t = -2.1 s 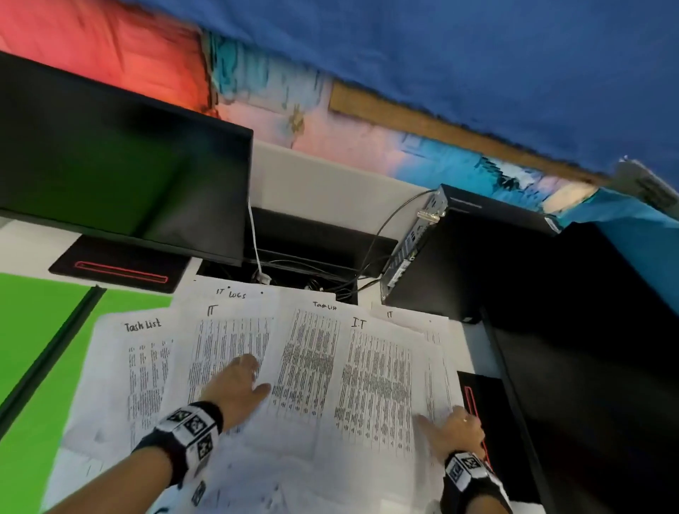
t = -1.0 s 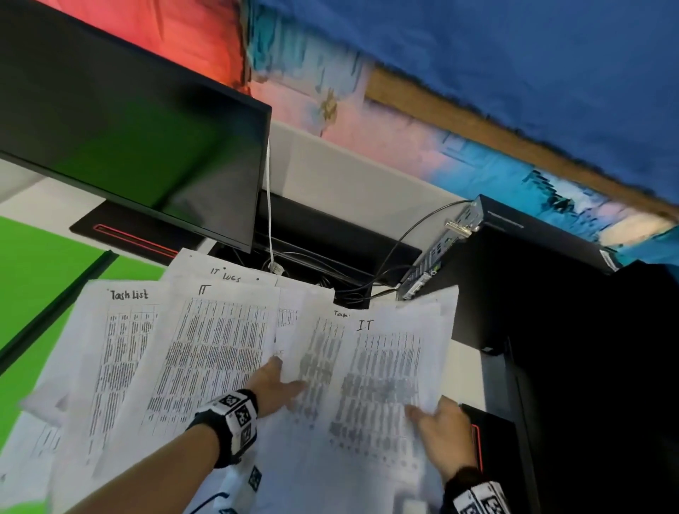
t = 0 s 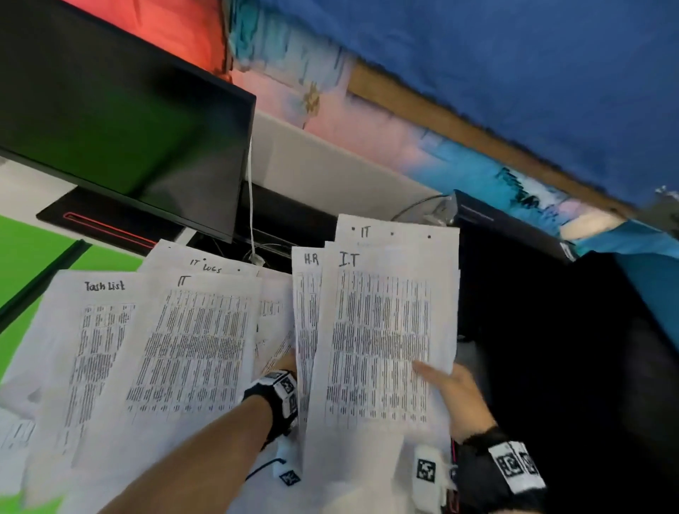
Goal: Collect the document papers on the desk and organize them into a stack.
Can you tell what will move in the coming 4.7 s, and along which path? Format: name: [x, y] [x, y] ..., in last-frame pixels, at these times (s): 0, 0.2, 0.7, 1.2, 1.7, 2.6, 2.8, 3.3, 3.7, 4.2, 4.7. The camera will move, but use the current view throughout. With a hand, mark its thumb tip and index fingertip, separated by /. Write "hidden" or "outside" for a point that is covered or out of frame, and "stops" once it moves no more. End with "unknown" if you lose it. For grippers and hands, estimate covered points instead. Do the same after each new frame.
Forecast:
stack of printed document papers: [380, 350] [355, 393] [335, 353] [221, 358] [152, 363] [186, 364] [177, 361] [175, 365] [220, 355] [192, 384] [206, 384]
left hand: [308, 355]/[311, 366] [303, 328]/[318, 356] [312, 346]/[287, 322] [121, 314]/[94, 317] [119, 326]/[81, 327] [135, 330]/[125, 315] [129, 335]/[125, 315] [135, 352]/[128, 319] [156, 326]/[151, 314] [150, 358]/[153, 335] [152, 349]/[157, 331]
right hand: [403, 362]/[409, 358] [367, 398]/[393, 401] [375, 357]/[381, 346] [246, 344]/[261, 335] [192, 350]/[222, 331] [309, 398]/[331, 402] [338, 369]/[346, 363] [373, 310]/[379, 298] [256, 354]/[283, 351] [293, 380]/[334, 407] [303, 383]/[311, 392]

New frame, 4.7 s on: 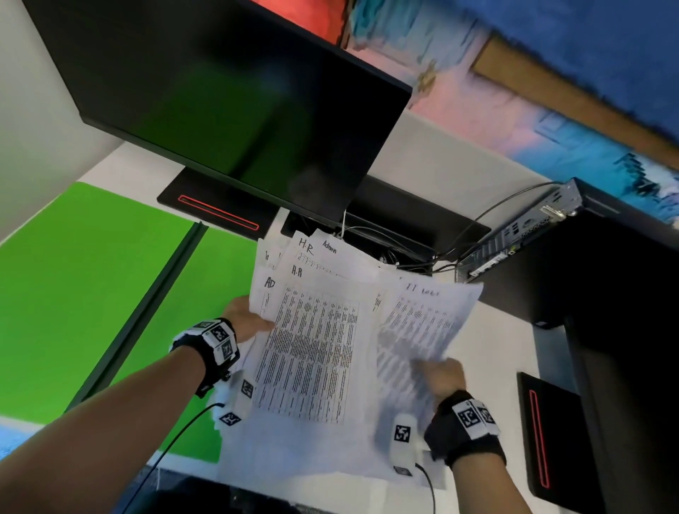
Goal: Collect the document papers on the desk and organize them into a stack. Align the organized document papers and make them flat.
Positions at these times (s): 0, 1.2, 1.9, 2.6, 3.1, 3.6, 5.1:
stack of printed document papers: [324, 360] [377, 316] [433, 257] [420, 274] [415, 272] [441, 269] [423, 264]
left hand: [275, 327]/[273, 310] [339, 321]/[345, 289] [402, 239]/[371, 199] [386, 245]/[365, 201] [389, 252]/[375, 231] [429, 173]/[405, 167] [405, 231]/[398, 212]
right hand: [412, 365]/[417, 373] [412, 327]/[407, 327] [437, 300]/[452, 270] [468, 278]/[467, 258] [429, 280]/[436, 256] [440, 297]/[453, 270] [492, 251]/[510, 217]

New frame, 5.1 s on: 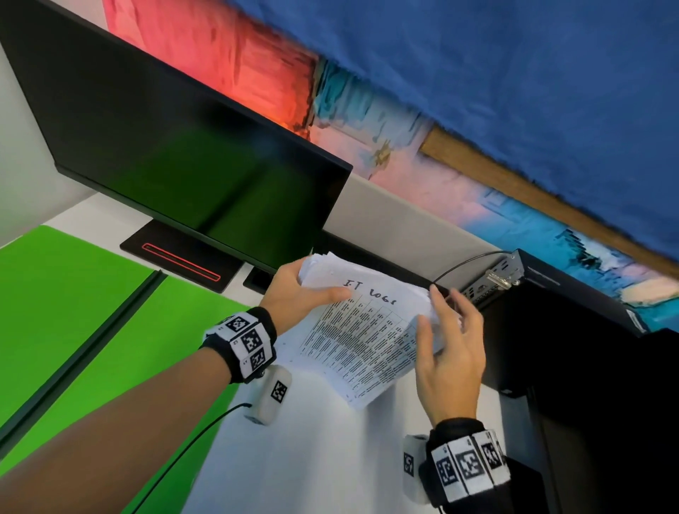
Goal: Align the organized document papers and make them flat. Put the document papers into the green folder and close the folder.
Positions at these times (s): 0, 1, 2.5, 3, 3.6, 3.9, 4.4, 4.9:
stack of printed document papers: [361, 329] [376, 315] [347, 348] [358, 352] [350, 349] [348, 349] [359, 340] [236, 343]
left hand: [346, 294]/[341, 275] [277, 291]/[285, 271] [299, 323]/[293, 302] [306, 325]/[300, 309] [308, 320]/[300, 317] [340, 307]/[322, 312] [319, 285]/[251, 219] [204, 306]/[193, 319]
right hand: [426, 319]/[442, 287] [444, 356]/[449, 343] [411, 373]/[427, 345] [407, 381]/[418, 368] [396, 379]/[407, 369] [403, 352]/[448, 301] [388, 344]/[382, 332] [270, 347]/[267, 335]

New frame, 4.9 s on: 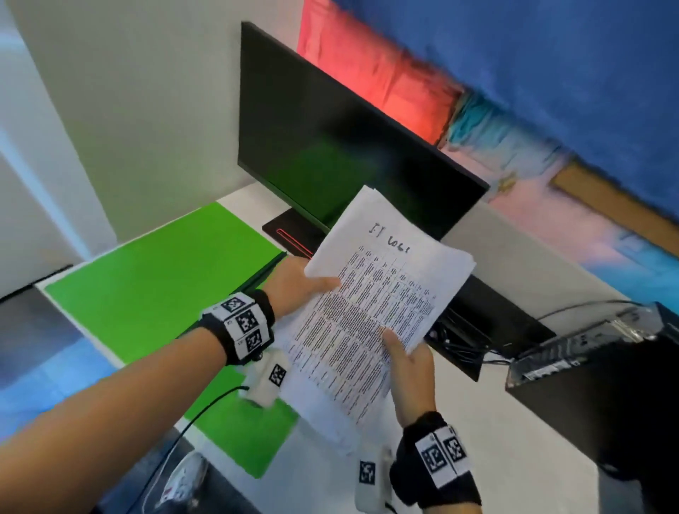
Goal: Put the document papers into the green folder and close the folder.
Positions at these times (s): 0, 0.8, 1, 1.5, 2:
stack of printed document papers: [361, 318] [270, 353] [272, 352] [264, 350] [279, 368]
green folder: [186, 313] [222, 324] [225, 323] [222, 320] [243, 314]
left hand: [342, 281]/[331, 290] [106, 268]/[68, 281] [120, 274]/[71, 276] [107, 269]/[74, 260] [157, 222]/[211, 268]
right hand: [386, 330]/[387, 319] [295, 347]/[320, 359] [301, 342]/[331, 359] [295, 335]/[315, 357] [318, 333]/[314, 352]

